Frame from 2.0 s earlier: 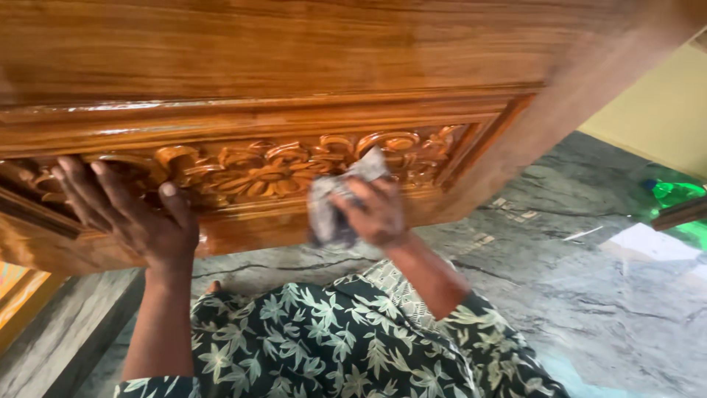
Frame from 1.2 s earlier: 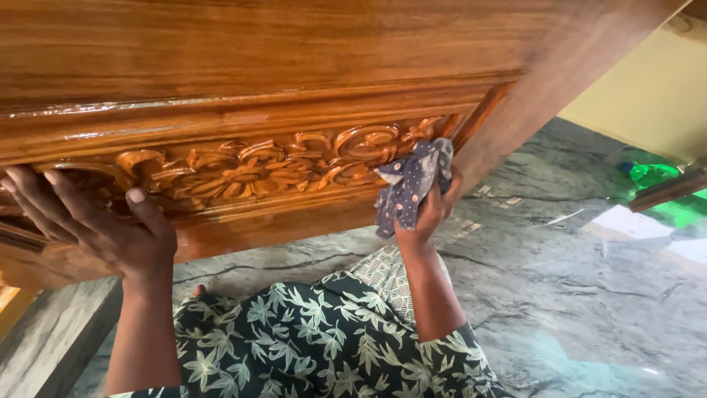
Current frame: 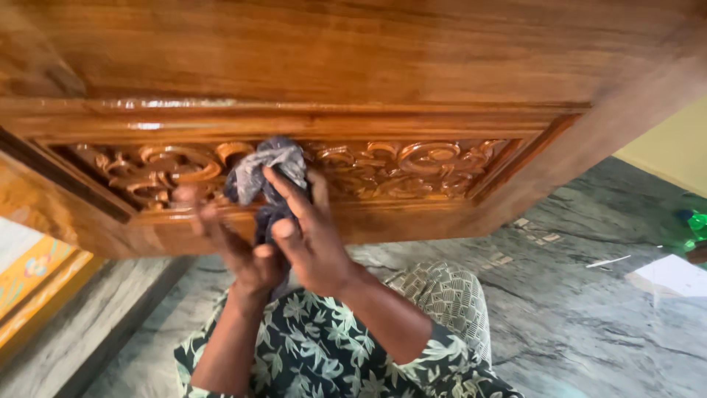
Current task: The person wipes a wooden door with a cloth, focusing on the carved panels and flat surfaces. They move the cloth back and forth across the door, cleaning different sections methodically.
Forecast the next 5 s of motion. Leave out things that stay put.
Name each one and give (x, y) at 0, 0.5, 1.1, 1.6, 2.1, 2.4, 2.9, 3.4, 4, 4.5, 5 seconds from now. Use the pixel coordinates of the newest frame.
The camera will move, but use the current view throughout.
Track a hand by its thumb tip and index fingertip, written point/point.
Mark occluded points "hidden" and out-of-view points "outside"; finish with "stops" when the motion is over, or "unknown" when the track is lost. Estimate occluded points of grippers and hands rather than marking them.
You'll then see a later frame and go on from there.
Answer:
dark blue dotted cloth: (271, 182) (395, 145) (196, 167) (199, 170) (251, 175) (83, 192) (209, 207) (296, 229) (166, 227) (73, 192) (166, 241)
left hand: (264, 241)/(215, 202) (388, 180)/(403, 156) (214, 157)/(214, 143) (235, 162)/(245, 134) (268, 164)/(284, 155) (78, 169)/(43, 142) (213, 198)/(159, 186) (281, 218)/(268, 196) (145, 219)/(113, 206) (45, 185)/outside (162, 240)/(116, 218)
right hand: (279, 224)/(279, 167) (446, 152)/(487, 118) (445, 161)/(478, 122) (448, 163)/(481, 125) (447, 164)/(481, 125) (448, 162)/(481, 125) (447, 163)/(479, 126) (446, 161)/(478, 123) (446, 158)/(476, 122) (443, 158)/(472, 121) (443, 161)/(471, 124)

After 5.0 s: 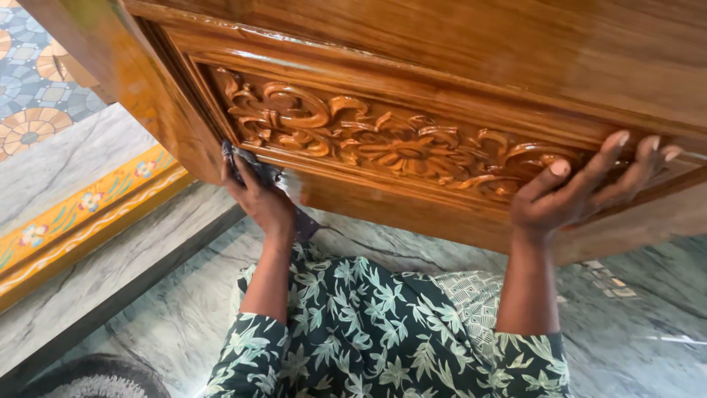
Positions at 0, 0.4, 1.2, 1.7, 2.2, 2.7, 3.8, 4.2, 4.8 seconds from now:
dark blue dotted cloth: (265, 182) (352, 199) (469, 215) (447, 154) (637, 187) (458, 156) (555, 237) (558, 219) (435, 159)
left hand: (261, 181)/(233, 151) (357, 203)/(323, 174) (397, 199)/(398, 199) (337, 108)/(316, 59) (358, 115)/(324, 62) (357, 121)/(325, 83) (352, 114)/(337, 94) (365, 113)/(333, 74) (359, 117)/(326, 68)
right hand: (569, 171)/(619, 138) (570, 167)/(624, 136) (464, 212)/(471, 205) (424, 146)/(425, 136) (590, 174)/(599, 156) (453, 143)/(453, 123) (545, 238)/(580, 228) (619, 182)/(660, 179) (409, 151)/(418, 129)

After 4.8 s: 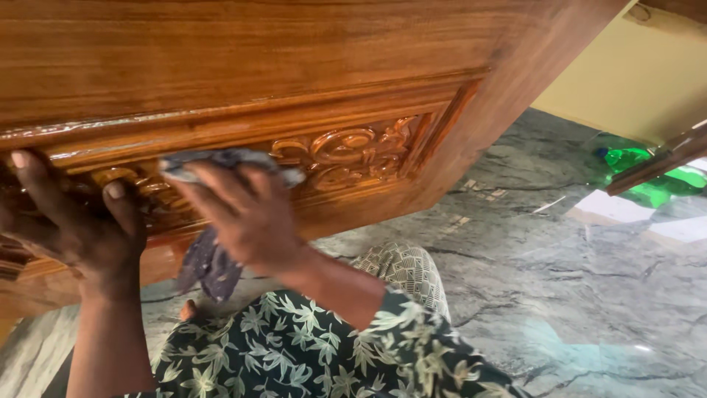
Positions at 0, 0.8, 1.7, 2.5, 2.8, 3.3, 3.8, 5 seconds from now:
dark blue dotted cloth: (221, 199) (354, 174) (345, 195) (392, 176) (376, 169) (394, 164) (393, 183) (406, 142)
left hand: (106, 194)/(17, 162) (104, 197)/(24, 159) (97, 200)/(15, 163) (99, 198)/(15, 162) (103, 201)/(19, 177) (107, 201)/(24, 174) (111, 198)/(24, 176) (92, 201)/(11, 163)
right hand: (191, 203)/(177, 181) (343, 181)/(364, 143) (336, 215)/(331, 188) (382, 185)/(395, 151) (354, 186)/(382, 145) (379, 182)/(402, 140) (371, 196)/(404, 168) (373, 179)/(386, 147)

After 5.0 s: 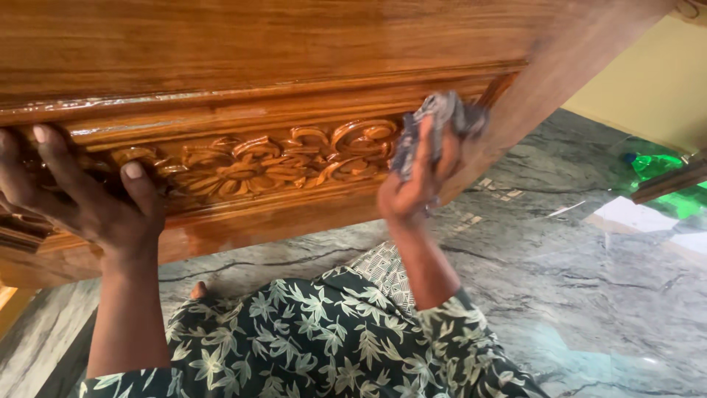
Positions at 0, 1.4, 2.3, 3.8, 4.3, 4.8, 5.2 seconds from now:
dark blue dotted cloth: (434, 130) (314, 188) (317, 166) (328, 204) (273, 214) (208, 199) outside
left hand: (123, 175)/(48, 133) (97, 177)/(35, 131) (91, 176)/(39, 130) (135, 195)/(77, 156) (302, 216)/(307, 191) (211, 192)/(217, 184) outside
right hand: (397, 166)/(413, 134) (319, 175)/(329, 151) (305, 164)/(316, 138) (324, 219)/(322, 195) (362, 163)/(364, 128) (371, 132)/(391, 89) (371, 143)/(398, 100)

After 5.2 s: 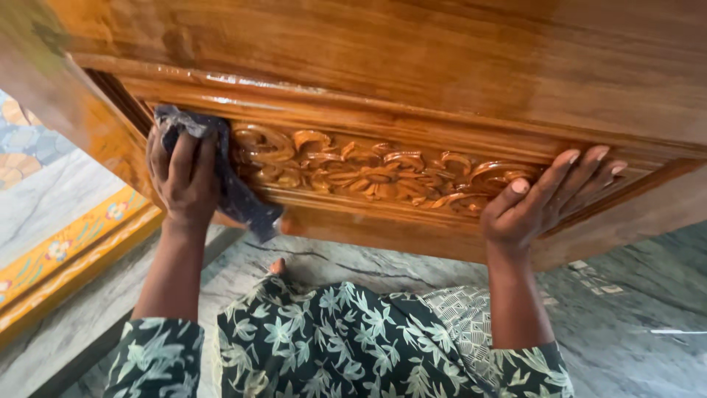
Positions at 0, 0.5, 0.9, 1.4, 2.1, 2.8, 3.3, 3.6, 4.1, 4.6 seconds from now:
dark blue dotted cloth: (215, 164) (290, 182) (185, 159) (252, 199) (388, 245) (311, 200) (252, 194) (269, 204) (409, 220) (517, 195)
left hand: (214, 151)/(218, 133) (279, 172)/(288, 155) (214, 173)/(189, 148) (277, 212)/(242, 192) (372, 233)/(371, 216) (345, 210)/(325, 183) (281, 204)/(247, 181) (309, 205)/(270, 188) (418, 241)/(404, 211) (278, 136)/(239, 95)
right hand: (525, 183)/(573, 152) (523, 185)/(567, 152) (520, 185)/(562, 153) (518, 182)/(561, 152) (516, 186)/(560, 155) (519, 186)/(562, 157) (494, 203)/(529, 182) (481, 206)/(517, 187) (431, 268)/(445, 224) (508, 189)/(540, 174)

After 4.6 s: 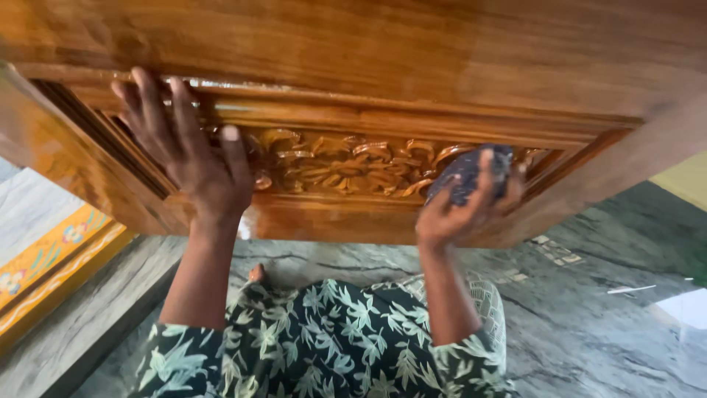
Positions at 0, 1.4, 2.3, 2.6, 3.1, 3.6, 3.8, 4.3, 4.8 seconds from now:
dark blue dotted cloth: (470, 177) (410, 176) (545, 169) (390, 175) (521, 181) (515, 198) (484, 217) (473, 208) (479, 212)
left hand: (219, 132)/(169, 91) (235, 150)/(193, 111) (249, 146)/(208, 111) (318, 159)/(306, 116) (322, 158)/(305, 111) (331, 163)/(306, 117) (331, 163)/(305, 118) (328, 154)/(301, 112) (331, 158)/(305, 109)
right hand: (461, 172)/(490, 154) (360, 165)/(366, 148) (527, 169)/(532, 154) (332, 182)/(334, 157) (521, 165)/(523, 157) (521, 189)/(533, 183) (490, 208)/(504, 201) (486, 191)/(517, 185) (469, 217)/(484, 207)

